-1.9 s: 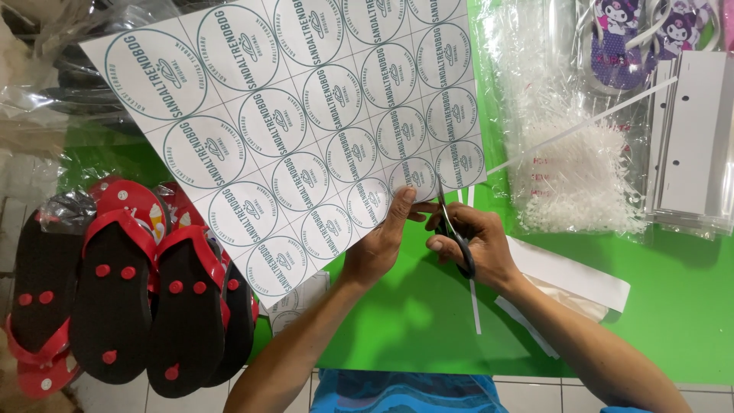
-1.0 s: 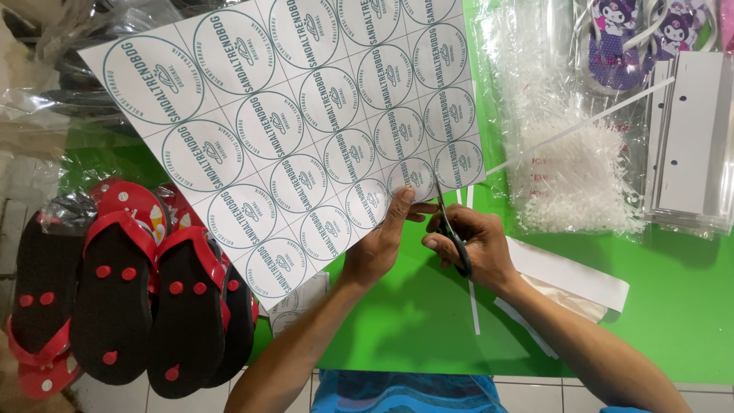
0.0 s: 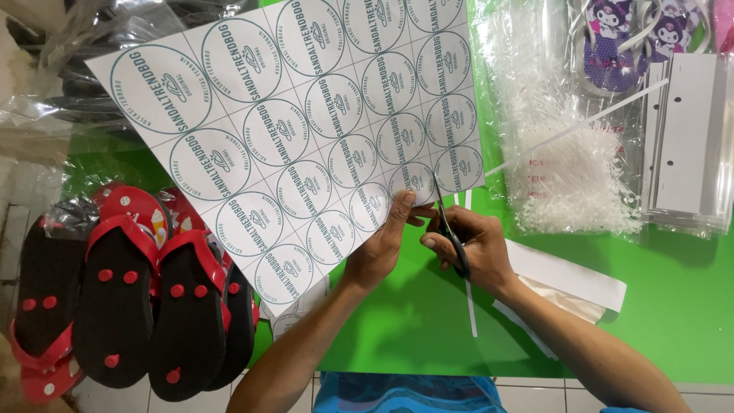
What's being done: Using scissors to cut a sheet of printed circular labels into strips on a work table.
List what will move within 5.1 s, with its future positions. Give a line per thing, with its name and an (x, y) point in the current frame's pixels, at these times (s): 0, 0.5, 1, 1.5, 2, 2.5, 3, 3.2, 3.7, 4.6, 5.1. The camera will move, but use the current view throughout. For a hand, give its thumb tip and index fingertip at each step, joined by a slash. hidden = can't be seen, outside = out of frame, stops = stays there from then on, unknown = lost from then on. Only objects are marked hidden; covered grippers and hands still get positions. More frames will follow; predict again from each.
black-handled scissors: (445, 225) (444, 222) (444, 219) (444, 218) (446, 217) (447, 213) (442, 212) (441, 210) (440, 206) (440, 202) (439, 198)
left hand: (410, 203)/(427, 211) (409, 204)/(420, 197) (409, 198)/(421, 213) (411, 200)/(423, 215) (415, 202)/(426, 214) (425, 203)/(434, 210) (418, 204)/(427, 214) (414, 204)/(425, 214) (407, 205)/(419, 216) (410, 205)/(420, 218) (416, 202)/(424, 217)
right hand: (421, 239)/(430, 234) (421, 234)/(429, 229) (423, 234)/(431, 229) (423, 231)/(430, 226) (422, 229)/(429, 223) (424, 225)/(429, 218) (420, 224)/(423, 217) (420, 223)/(426, 217) (419, 220)/(428, 214) (419, 216)/(432, 217) (416, 212)/(429, 213)

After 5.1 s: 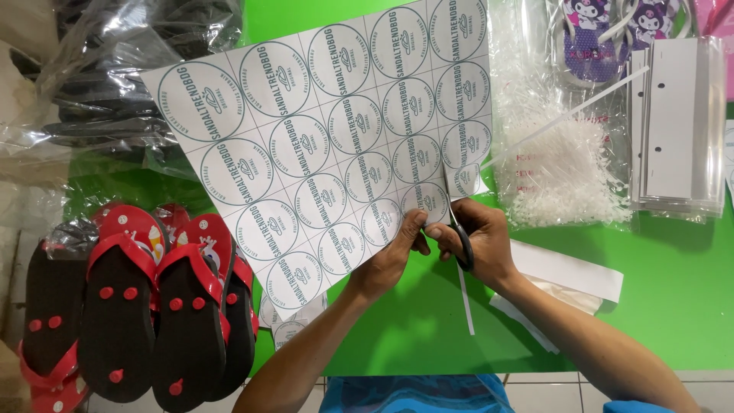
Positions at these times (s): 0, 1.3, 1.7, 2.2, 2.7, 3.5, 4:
black-handled scissors: (453, 216) (455, 210) (451, 204) (450, 202) (448, 200) (449, 193) (451, 191)
left hand: (430, 217)/(437, 233) (429, 216)/(441, 238) (434, 214)/(451, 231) (424, 212)/(440, 220) (423, 214)/(437, 218) (427, 210)/(439, 222) (428, 219)/(436, 226)
right hand: (429, 228)/(442, 230) (428, 222)/(443, 225) (426, 217)/(439, 218) (424, 214)/(436, 216) (422, 212)/(434, 215) (427, 206)/(435, 206) (428, 203)/(438, 203)

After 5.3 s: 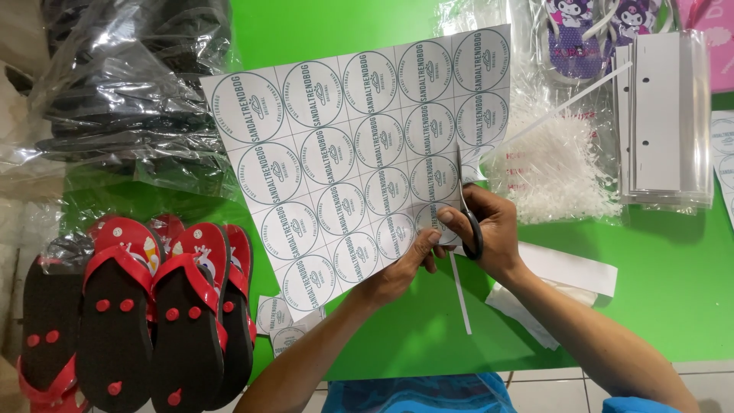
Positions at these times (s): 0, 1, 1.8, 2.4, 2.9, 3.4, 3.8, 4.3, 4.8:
sheet of printed circular labels: (362, 159) (365, 161) (372, 164) (372, 166) (377, 168) (379, 170) stops
black-handled scissors: (464, 202) (468, 198) (471, 197) (473, 196) (478, 194) (480, 194) (480, 193) (485, 191) (487, 189)
strip of printed circular labels: (482, 120) (487, 123) (493, 128) (495, 129) (501, 133) (504, 136) (503, 137) (507, 139) (508, 141)
left hand: (438, 234)/(441, 250) (441, 241)/(443, 254) (447, 244)/(446, 257) (446, 246)/(447, 255) (449, 248)/(449, 257) (448, 252)/(449, 261) (449, 250)/(451, 261) (450, 252)/(451, 263) (451, 256)/(452, 265)
right hand: (434, 210)/(441, 208) (438, 209)/(445, 204) (442, 204)/(451, 204) (446, 203)/(454, 203) (449, 202)/(458, 204) (452, 199)/(462, 205) (454, 199)/(463, 201) (458, 195)/(468, 203) (461, 194)/(469, 200)

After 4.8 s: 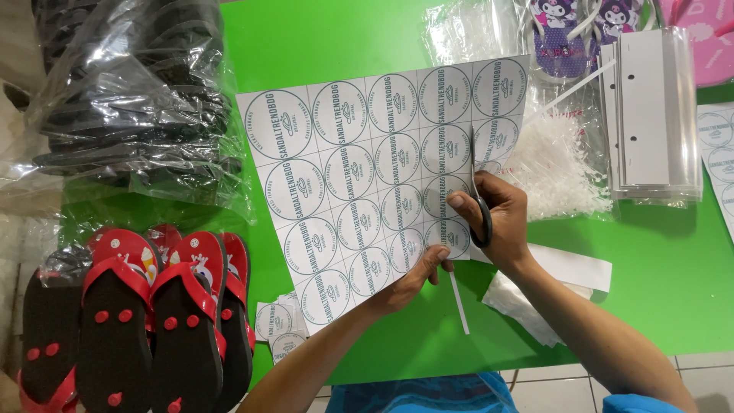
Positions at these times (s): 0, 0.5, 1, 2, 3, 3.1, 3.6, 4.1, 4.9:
sheet of printed circular labels: (375, 177) (378, 180) (380, 183) (385, 187) (356, 179) (349, 178) (339, 176) (339, 181) (342, 188)
black-handled scissors: (475, 188) (478, 186) (481, 183) (488, 180) (450, 153) (443, 149) (434, 133) (434, 131) (433, 126)
strip of printed circular labels: (497, 140) (500, 142) (504, 145) (510, 147) (464, 122) (454, 119) (443, 109) (442, 104) (445, 98)
left hand: (445, 256)/(446, 265) (446, 257)/(447, 268) (448, 258)/(449, 268) (448, 262)/(449, 270) (434, 242)/(436, 253) (431, 242)/(434, 252) (424, 240)/(428, 254) (426, 243)/(430, 257) (432, 240)/(436, 253)
right hand: (450, 194)/(458, 199) (452, 192)/(462, 199) (452, 189)/(465, 198) (457, 183)/(468, 195) (417, 164)/(431, 173) (413, 161)/(425, 166) (402, 148)/(413, 154) (409, 143)/(417, 147) (404, 138)/(413, 142)

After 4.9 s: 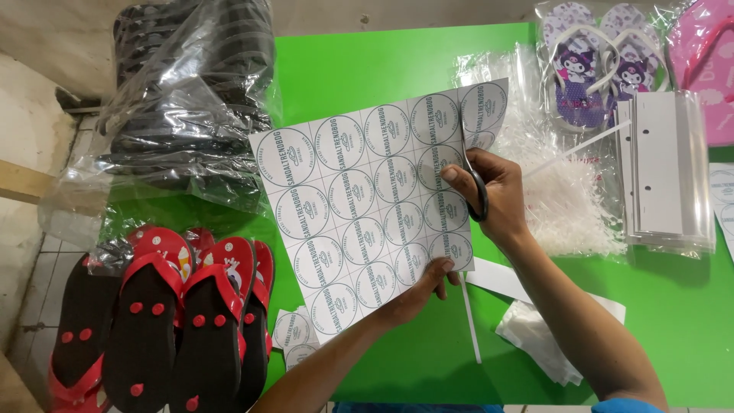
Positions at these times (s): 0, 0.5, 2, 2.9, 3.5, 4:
sheet of printed circular labels: (370, 209) (368, 209) (373, 214) (374, 215) (372, 215) (370, 184)
strip of printed circular labels: (483, 138) (480, 137) (485, 131) (483, 129) (445, 187) (445, 187)
left hand: (452, 265)/(455, 279) (452, 267)/(455, 278) (453, 271)/(455, 287) (452, 273)/(456, 287) (453, 271)/(456, 285) (441, 260)/(436, 275)
right hand: (440, 169)/(446, 173) (433, 169)/(442, 174) (445, 167)/(455, 171) (440, 162)/(447, 165) (439, 163)/(446, 164) (435, 174)/(444, 155)

